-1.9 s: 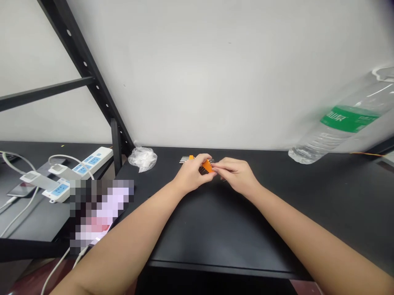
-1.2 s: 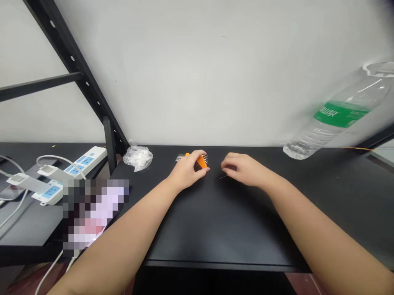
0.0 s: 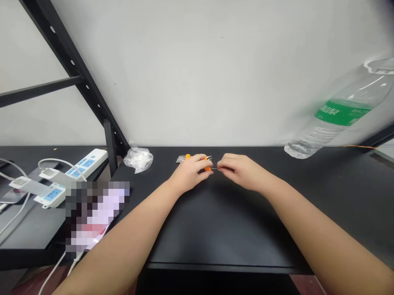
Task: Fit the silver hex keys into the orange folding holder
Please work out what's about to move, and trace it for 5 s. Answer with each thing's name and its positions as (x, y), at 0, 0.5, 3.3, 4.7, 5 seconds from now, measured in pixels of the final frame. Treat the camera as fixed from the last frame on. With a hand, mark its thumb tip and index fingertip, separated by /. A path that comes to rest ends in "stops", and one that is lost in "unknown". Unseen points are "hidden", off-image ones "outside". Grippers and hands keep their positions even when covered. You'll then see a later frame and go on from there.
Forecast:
orange hex key holder: (207, 166) (206, 164) hidden (245, 161) (245, 161)
orange hex key holder: (188, 157) (188, 157) (194, 161) (204, 171) (198, 168)
left hand: (212, 173)/(214, 167) (211, 171)/(210, 157) (197, 166)/(200, 157) (206, 177)/(199, 176) (200, 174)/(197, 171)
right hand: (224, 169)/(222, 175) (220, 166)/(216, 167) (214, 168)/(212, 165) (215, 167)/(214, 169) (217, 163)/(217, 165)

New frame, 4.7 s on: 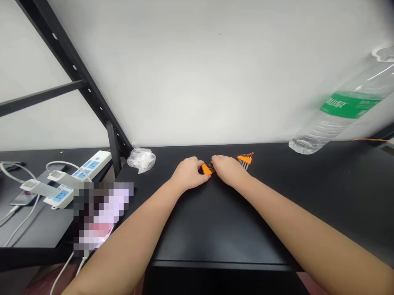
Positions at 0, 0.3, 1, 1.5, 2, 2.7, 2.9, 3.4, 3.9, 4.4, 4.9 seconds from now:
orange hex key holder: (206, 170) (200, 167) (196, 159) (200, 160) (199, 157) (200, 155) (200, 155) (206, 163) (200, 159) stops
large silver hex key: hidden (213, 173) (214, 176) (215, 175) (215, 171) (213, 156) (214, 156) (213, 169) (207, 168) stops
silver hex key: hidden (213, 170) (214, 170) (214, 170) (214, 170) (214, 170) (214, 170) (214, 170) (214, 170) (217, 174) (212, 160)
left hand: (209, 175)/(201, 175) (202, 173)/(199, 170) (200, 165)/(198, 155) (202, 168)/(202, 156) (202, 165)/(201, 151) (204, 164)/(202, 148) (204, 163)/(201, 148) (207, 170)/(209, 156) (201, 166)/(204, 153) (203, 166)/(205, 157) (200, 166)/(203, 153)
right hand: (217, 165)/(216, 167) (219, 161)/(219, 163) (228, 173)/(229, 174) (228, 174)/(229, 175) (229, 172)/(222, 168) (222, 155)/(221, 156) (223, 155)/(222, 156) (211, 165)/(213, 167) (222, 170)/(220, 173) (229, 175)/(228, 176) (220, 165)/(219, 163)

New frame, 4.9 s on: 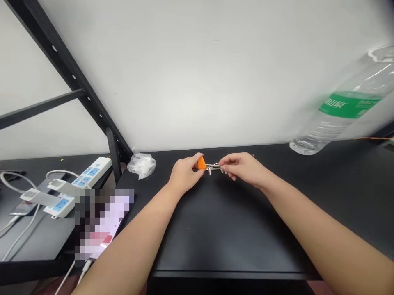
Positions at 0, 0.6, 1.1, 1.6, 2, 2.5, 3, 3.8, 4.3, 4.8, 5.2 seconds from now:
silver hex key: (216, 171) (216, 171) (216, 171) (215, 171) (216, 165) (216, 164) (211, 161) hidden hidden hidden hidden
right hand: (221, 168)/(220, 166) (210, 161)/(216, 168) (222, 168)/(220, 170) (225, 172)/(224, 174) (225, 173)/(224, 172) (219, 164)/(221, 167) (215, 155)/(215, 159) (225, 168)/(222, 168) (226, 169)/(223, 171) (222, 174)/(222, 173) (222, 170)/(222, 170)

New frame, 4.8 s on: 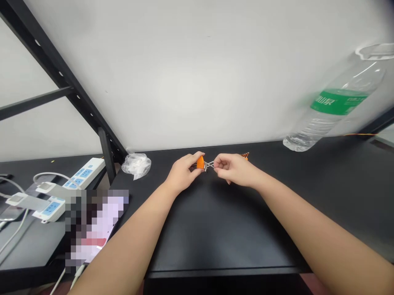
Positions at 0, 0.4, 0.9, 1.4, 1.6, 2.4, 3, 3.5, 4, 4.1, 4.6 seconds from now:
silver hex key: (210, 165) (210, 165) (210, 165) (210, 165) (211, 168) (220, 170) (213, 166) (207, 163) (209, 168) (208, 168) hidden
left hand: (201, 170)/(205, 156) (201, 170)/(206, 157) (200, 169)/(204, 158) (200, 170)/(203, 156) (200, 170)/(203, 156) (203, 172)/(207, 159) (203, 172)/(208, 159) (202, 171)/(206, 159) (202, 173)/(208, 164) (201, 172)/(208, 162) (198, 169)/(203, 158)
right hand: (217, 173)/(217, 172) (216, 169)/(216, 170) (205, 163)/(203, 167) (220, 168)/(213, 169) (219, 166)/(212, 165) (225, 174)/(225, 172) (218, 172)/(216, 170) (206, 161)/(209, 165) (210, 171)/(209, 170) (211, 170)/(211, 169) (225, 168)/(225, 167)

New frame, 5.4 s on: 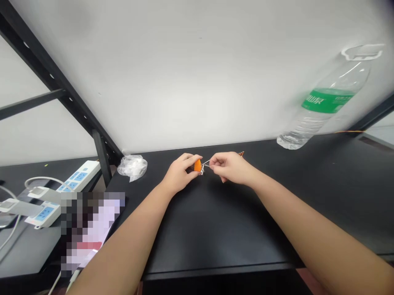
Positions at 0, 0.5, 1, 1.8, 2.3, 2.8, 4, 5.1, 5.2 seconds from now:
tiny silver hex key: (219, 178) (219, 178) (219, 178) (219, 178) (219, 178) (219, 178) hidden (203, 162) (203, 162)
right hand: (215, 170)/(213, 170) (214, 167)/(215, 169) (209, 160)/(213, 163) (213, 159)/(209, 159) (213, 166)/(213, 167) (214, 170)/(212, 168) (201, 161)/(200, 162) (213, 168)/(212, 169) (212, 168)/(211, 168)

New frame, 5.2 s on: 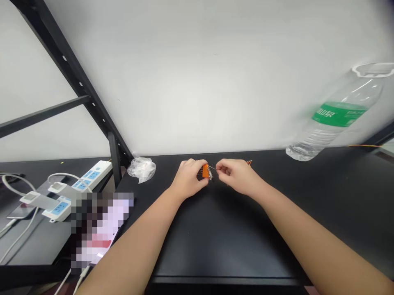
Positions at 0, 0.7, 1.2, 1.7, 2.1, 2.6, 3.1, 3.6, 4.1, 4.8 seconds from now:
orange hex key holder: (249, 164) (249, 164) (249, 164) (249, 164) (249, 164) (249, 164) (249, 164) (249, 164) (236, 172) (220, 183)
orange hex key holder: (206, 171) (208, 175) (208, 175) (209, 175) (202, 170) (202, 170) (203, 172) (203, 175) (196, 170) (193, 166)
left hand: (206, 179)/(209, 167) (210, 183)/(215, 168) (209, 183)/(215, 167) (210, 183)/(211, 161) (206, 176)/(204, 165) (206, 176)/(204, 163) (205, 178)/(204, 163) (206, 182)/(207, 169) (199, 173)/(194, 167) (203, 175)/(200, 181)
right hand: (221, 174)/(219, 175) (213, 167)/(215, 168) (213, 170)/(207, 172) (211, 171)/(208, 170) (213, 173)/(208, 166) (211, 171)/(211, 171) (210, 173)/(213, 173) (209, 179)/(211, 179) (227, 166)/(226, 166) (228, 175)/(225, 178)

